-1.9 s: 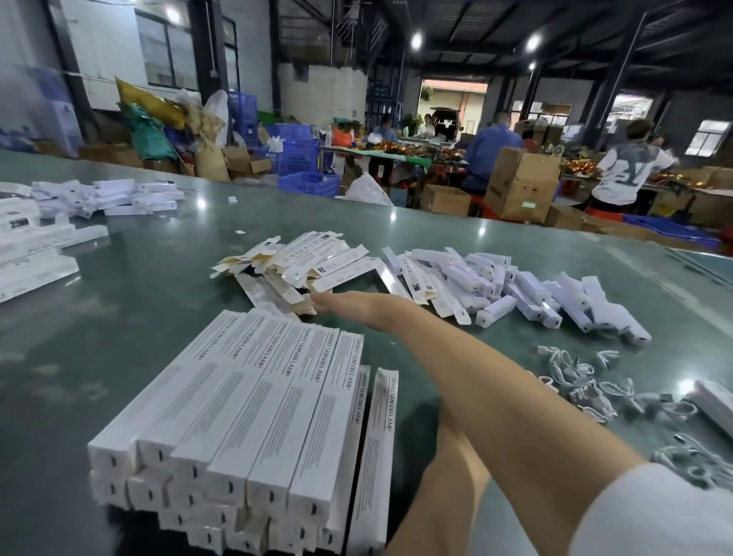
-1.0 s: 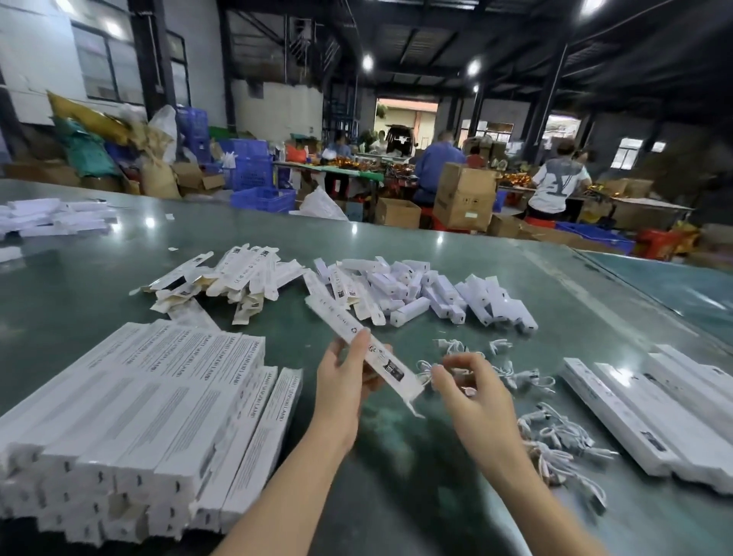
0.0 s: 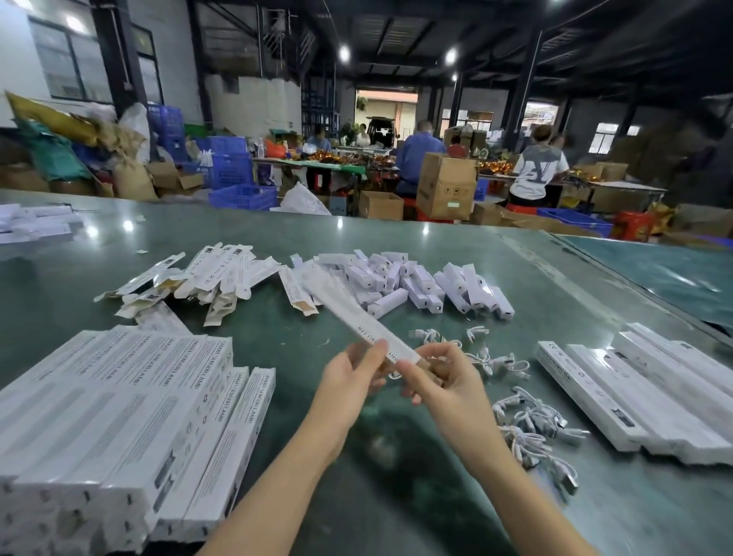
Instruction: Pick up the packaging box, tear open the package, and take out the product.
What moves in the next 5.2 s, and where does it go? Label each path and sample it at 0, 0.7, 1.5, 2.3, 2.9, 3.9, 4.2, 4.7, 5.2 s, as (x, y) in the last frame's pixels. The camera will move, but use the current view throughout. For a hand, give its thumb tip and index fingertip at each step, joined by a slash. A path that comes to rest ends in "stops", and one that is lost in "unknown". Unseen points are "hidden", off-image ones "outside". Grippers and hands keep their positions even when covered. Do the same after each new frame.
long white printed product box: (361, 319) (356, 329) (356, 335) (358, 338) (353, 328) (356, 312) (392, 344) (340, 336) (302, 332)
left hand: (383, 343)/(387, 346) (376, 343)/(392, 348) (371, 341)/(395, 348) (374, 344)/(402, 354) (375, 341)/(392, 345) (387, 346)/(390, 339) (350, 354)/(351, 321) (335, 330)/(357, 351) (309, 331)/(329, 339)
right hand: (398, 363)/(413, 355) (403, 366)/(412, 368) (402, 368)/(399, 364) (401, 370)/(406, 370) (402, 358)/(402, 353) (395, 376)/(403, 362) (393, 364)/(415, 307) (348, 416)/(362, 343) (374, 286)/(373, 275)

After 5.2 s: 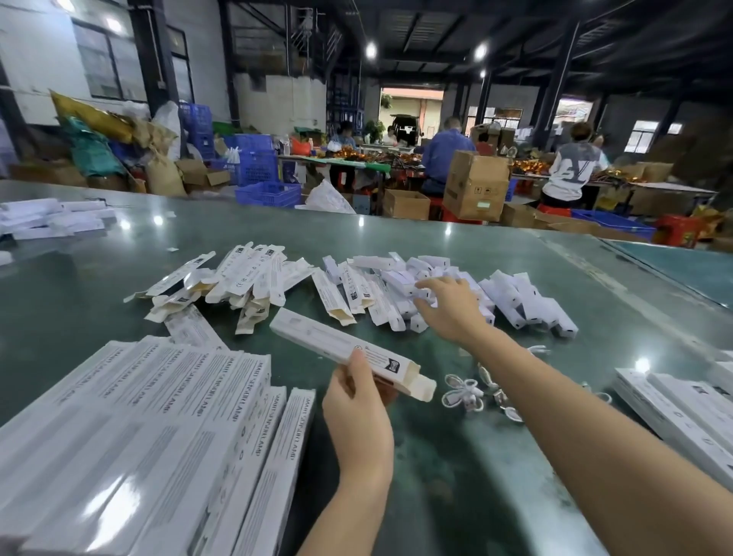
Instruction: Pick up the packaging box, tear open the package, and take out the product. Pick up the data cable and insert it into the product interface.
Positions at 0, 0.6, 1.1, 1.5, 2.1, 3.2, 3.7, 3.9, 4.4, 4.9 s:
long white printed product box: (346, 350) (347, 348) (343, 351) (346, 348) (373, 349) (418, 355) (391, 351) (390, 351) (388, 349) (437, 366)
white bar-shaped lamp: hidden hidden (481, 346) (462, 382) (476, 374) hidden hidden hidden hidden hidden
coiled white data cable: hidden hidden hidden hidden hidden hidden hidden (506, 416) (499, 384) (500, 393)
left hand: (354, 350)/(376, 358) (359, 350)/(376, 353) (359, 351)/(372, 356) (358, 346)/(377, 349) (389, 350)/(409, 351) (430, 357)/(456, 367) (387, 344)/(403, 359) (387, 343)/(404, 357) (385, 343)/(405, 353) (438, 363)/(465, 374)
right hand: (420, 296)/(418, 283) (432, 295)/(429, 291) (523, 343)/(504, 376) (500, 369)/(494, 397) (508, 356)/(493, 375) (438, 413)/(433, 400) (479, 416)/(477, 376) (494, 413)/(488, 385) (522, 373)/(505, 371) (510, 372)/(525, 389)

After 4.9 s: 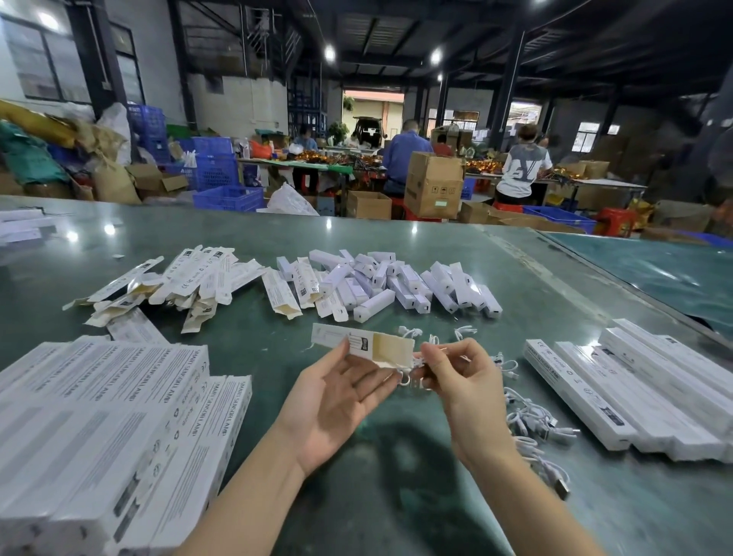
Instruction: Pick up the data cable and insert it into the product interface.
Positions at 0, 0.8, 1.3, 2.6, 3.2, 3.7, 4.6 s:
long white printed product box: (359, 344) (314, 332) (325, 339) (316, 340) (327, 347) (305, 336) (341, 338)
coiled white data cable: (415, 363) (407, 354) (390, 367) (347, 368) (350, 372) (381, 346) (414, 356)
left hand: (358, 341)/(384, 349) (314, 330)/(328, 334) (330, 337)/(360, 342) (322, 335)/(353, 353) (340, 345)/(359, 367) (310, 331)/(337, 336) (357, 342)/(368, 337)
right hand: (422, 345)/(434, 358) (408, 354)/(413, 350) (401, 363)/(408, 365) (365, 373)/(377, 384) (360, 371)/(366, 381) (399, 349)/(395, 353) (397, 360)/(397, 360)

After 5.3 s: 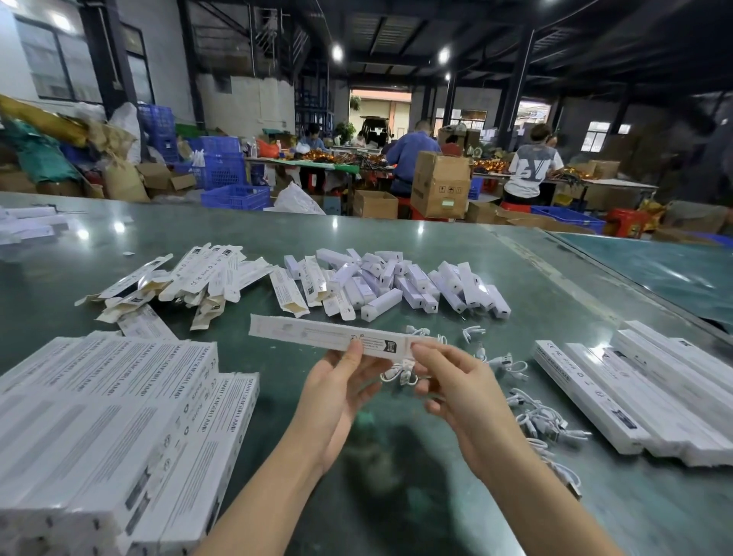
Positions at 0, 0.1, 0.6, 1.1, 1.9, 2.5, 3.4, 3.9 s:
long white printed product box: (334, 337) (326, 335) (340, 334) (336, 329) (337, 330) (381, 344) (398, 348) (397, 353)
left hand: (362, 338)/(376, 338) (351, 334)/(368, 334) (360, 336)/(383, 340) (363, 340)/(376, 339) (364, 339)/(377, 338) (347, 324)/(360, 322) (335, 326)/(343, 330) (312, 321)/(339, 315)
right hand: (408, 351)/(405, 347) (405, 356)/(412, 331) (401, 354)/(404, 348) (398, 358)/(404, 344) (408, 359)/(399, 345) (429, 358)/(428, 348) (437, 365)/(434, 341) (432, 370)/(430, 345)

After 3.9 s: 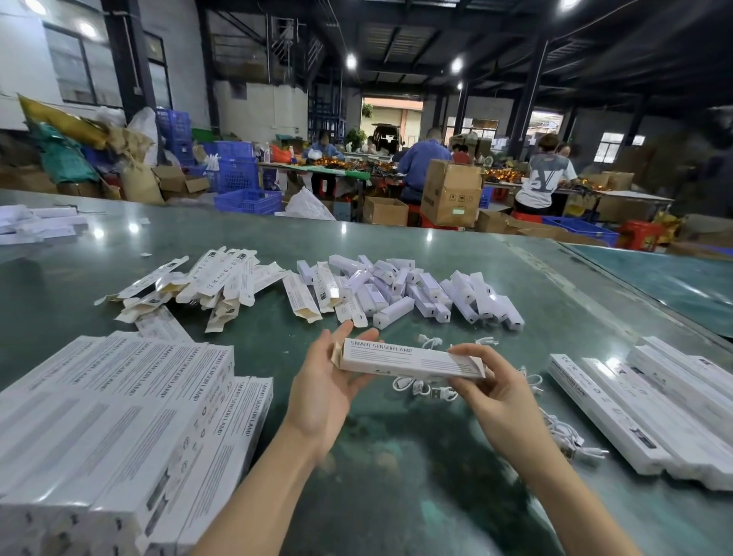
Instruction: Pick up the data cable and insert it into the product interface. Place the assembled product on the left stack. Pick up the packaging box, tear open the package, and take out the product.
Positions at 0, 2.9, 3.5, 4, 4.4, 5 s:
long white printed product box: (410, 361) (218, 438) stops
long white printed product box: (301, 297) (301, 297) (298, 292) (340, 344) (373, 333) (357, 333)
left hand: (328, 327)/(355, 322) (316, 359)/(318, 352) (308, 362)/(305, 344) (348, 340)/(370, 353) (359, 345)/(394, 348) (381, 349)/(385, 339)
right hand: (446, 380)/(445, 355) (284, 294)/(290, 320) (298, 313)/(307, 319) (368, 382)/(345, 371) (376, 403)/(397, 391) (403, 377)/(414, 377)

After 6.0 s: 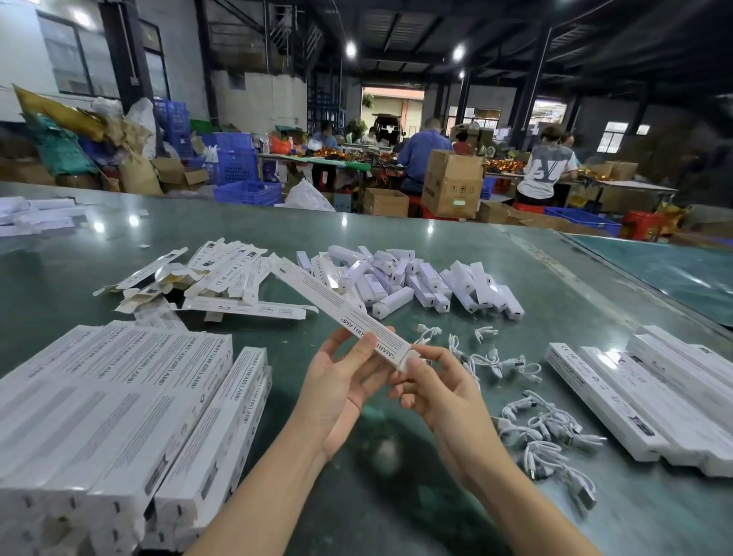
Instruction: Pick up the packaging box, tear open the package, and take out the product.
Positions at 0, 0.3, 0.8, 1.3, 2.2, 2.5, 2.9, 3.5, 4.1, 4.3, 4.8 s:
long white printed product box: (347, 314) (349, 314) (355, 310) (348, 312) (385, 346) (386, 341) (331, 334) (333, 332) (311, 333) (305, 330) (319, 325)
white bar-shaped lamp: hidden hidden hidden hidden hidden hidden hidden (429, 272) (423, 314) (403, 347) (406, 357)
left hand: (375, 339)/(370, 323) (376, 338)/(372, 322) (380, 341)/(377, 321) (377, 340)/(373, 321) (355, 355)/(345, 319) (389, 332)/(407, 382) (336, 328)/(353, 346) (344, 328)/(356, 345) (334, 327)/(350, 338) (330, 323)/(349, 335) (339, 324)/(353, 335)
right hand: (407, 359)/(400, 353) (407, 361)/(400, 356) (404, 372)/(403, 365) (409, 362)/(407, 358) (391, 363)/(406, 334) (394, 386)/(389, 348) (413, 268)/(411, 261) (434, 275)/(430, 269) (453, 350)/(444, 343) (430, 371)/(431, 373) (434, 372)/(436, 374)

